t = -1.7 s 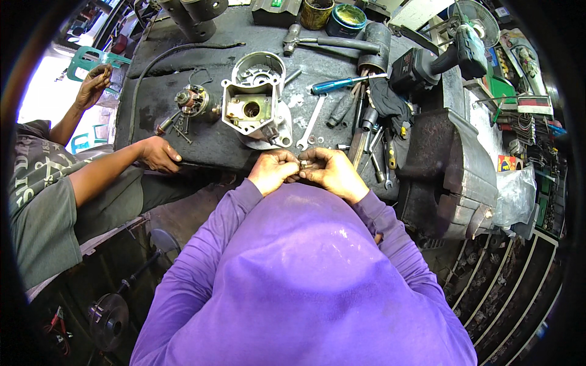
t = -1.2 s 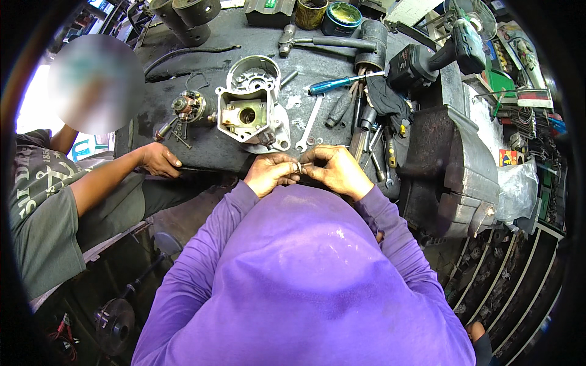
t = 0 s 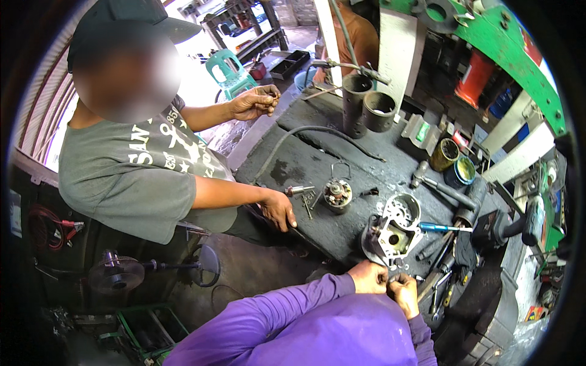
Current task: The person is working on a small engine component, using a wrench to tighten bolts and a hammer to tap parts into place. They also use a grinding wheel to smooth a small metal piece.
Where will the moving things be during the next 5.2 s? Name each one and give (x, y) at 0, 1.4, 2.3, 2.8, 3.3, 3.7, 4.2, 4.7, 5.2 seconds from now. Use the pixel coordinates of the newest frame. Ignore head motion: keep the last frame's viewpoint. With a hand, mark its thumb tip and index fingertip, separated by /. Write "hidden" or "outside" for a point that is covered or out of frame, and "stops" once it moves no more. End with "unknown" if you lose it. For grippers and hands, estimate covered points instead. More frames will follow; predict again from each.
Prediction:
small copper terminal bolt: hidden hidden (379, 293) (377, 288) (379, 288) (378, 287) (379, 283) stops
left hand: (382, 289)/(380, 282) (381, 283)/(374, 284) (374, 290)/(381, 287) (371, 287)/(376, 283) (375, 285)/(374, 285) (375, 283)/(373, 284) (376, 278)/(374, 281) stops
right hand: (390, 285)/(389, 284) (380, 285)/(386, 285) (384, 291)/(381, 291) (378, 296)/(381, 291) (379, 292)/(385, 290) (380, 292)/(386, 290) (382, 289)/(389, 285) (385, 285)/(390, 281) (387, 286)/(387, 281)

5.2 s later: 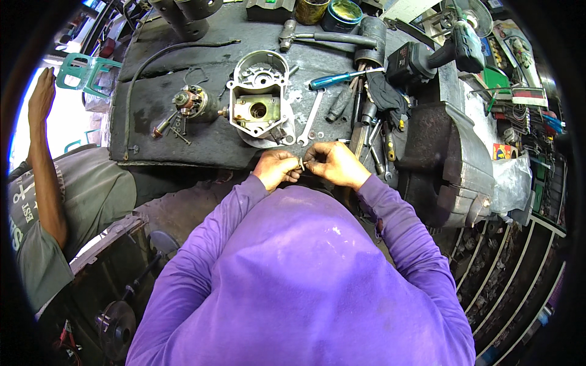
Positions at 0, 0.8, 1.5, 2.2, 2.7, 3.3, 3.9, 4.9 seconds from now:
silver starter motor housing: (259, 100) (259, 100) (259, 100) (259, 100) (259, 100) (268, 108) (257, 107) (254, 101)
small copper terminal bolt: (301, 165) (298, 169) (296, 172) (298, 160) (304, 163) (301, 158) (299, 153) (287, 158)
small dark worn metal piece: hidden hidden hidden (319, 148) (311, 157) hidden hidden hidden
left hand: (296, 159)/(298, 165) (292, 166)/(295, 169) (290, 170)/(291, 173) (290, 158)/(294, 161) (298, 161)/(299, 165) (297, 162)/(300, 162) (290, 153)/(294, 155) (280, 158)/(282, 157)
right hand: (311, 167)/(309, 161) (309, 175)/(308, 168) (307, 176)/(306, 171) (316, 162)/(317, 150) (303, 171)/(303, 158) (303, 164)/(305, 156) (313, 124)/(309, 120) (312, 125)/(319, 119)

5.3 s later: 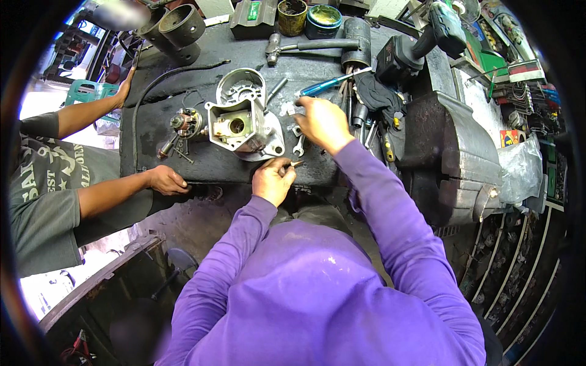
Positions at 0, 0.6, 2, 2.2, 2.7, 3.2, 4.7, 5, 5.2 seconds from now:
small dark worn metal piece: hidden (353, 268) (440, 283) (451, 274) (473, 259) (481, 249) (515, 183) (509, 168) (507, 156)
left hand: (291, 169)/(289, 163) (289, 187)/(286, 165) (489, 225)/(496, 221) (496, 207)/(505, 203) (493, 202)/(501, 198) (494, 202)/(499, 196) (463, 206)/(461, 199) (473, 225)/(470, 235) (490, 251)/(491, 264)
right hand: (295, 115)/(300, 104) (346, 267)/(353, 262) (440, 283)/(440, 281) (451, 274)/(450, 272) (473, 260)/(473, 258) (481, 249)/(481, 247) (514, 183)/(513, 182) (509, 169)/(508, 168) (507, 157)/(506, 155)

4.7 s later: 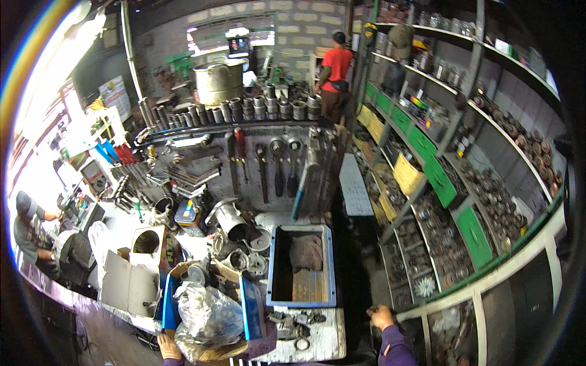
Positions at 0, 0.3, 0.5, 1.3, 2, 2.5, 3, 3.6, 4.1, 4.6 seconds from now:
large metal cooking pot: (220, 82) (220, 82) (220, 82) (220, 82) (229, 56) (305, 64) (300, 94) (293, 89) stops
white printed tarpaulin cover: hidden hidden (262, 91) (262, 91) (262, 91) (262, 91) (262, 91) (235, 107) (222, 93) (216, 96)
small dark worn metal piece: (372, 310) (363, 291) (361, 274) hidden hidden hidden hidden hidden hidden hidden
left hand: (174, 340)/(163, 328) outside outside (253, 309)/(238, 303) unknown
right hand: (366, 312)/(370, 309) (360, 293)/(363, 291) (359, 276)/(361, 274) (293, 104)/(288, 88) (232, 58)/(233, 51) (315, 61)/(314, 56) (303, 101)/(303, 98) (290, 93)/(287, 91) (258, 98)/(254, 96) (243, 108)/(239, 106)

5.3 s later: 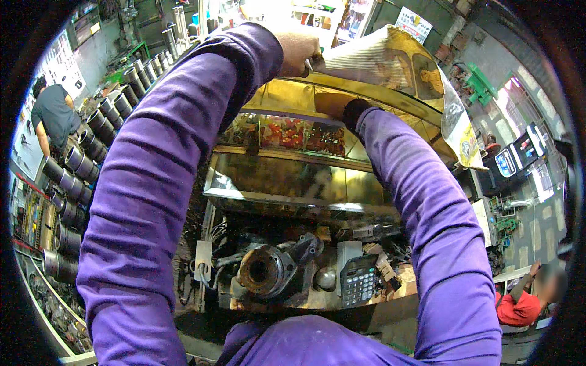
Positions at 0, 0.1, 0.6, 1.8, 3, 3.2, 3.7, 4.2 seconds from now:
right hand: (305, 110)/(299, 110) (306, 108)/(302, 110) (316, 111)/(312, 108) (310, 107)/(304, 105) (323, 110)/(322, 110) (331, 113)/(332, 113) (321, 115)/(321, 115) (316, 115)/(316, 114)

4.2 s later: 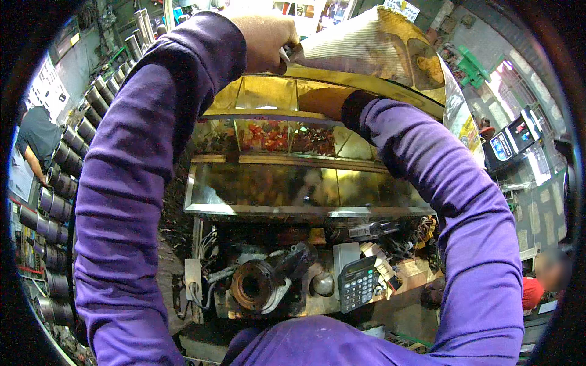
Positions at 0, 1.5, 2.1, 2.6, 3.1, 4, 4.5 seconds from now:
white printed tarpaulin cover: (374, 48) (348, 106) (334, 130) (334, 130) hidden hidden hidden
small copper contact plate: hidden (388, 206) (218, 363) (119, 358) (89, 314) (61, 249) (70, 196)
left hand: (272, 64)/(288, 56) (259, 138)/(289, 96) outside/(209, 339) (122, 364)/(116, 351) (89, 318)/(86, 310) (60, 250)/(61, 247) (69, 196)/(71, 195)
right hand: (302, 110)/(302, 109) (396, 214)/(393, 205) outside outside/(158, 365) (122, 338)/(115, 332) (66, 278)/(64, 273) (62, 247)/(62, 243)

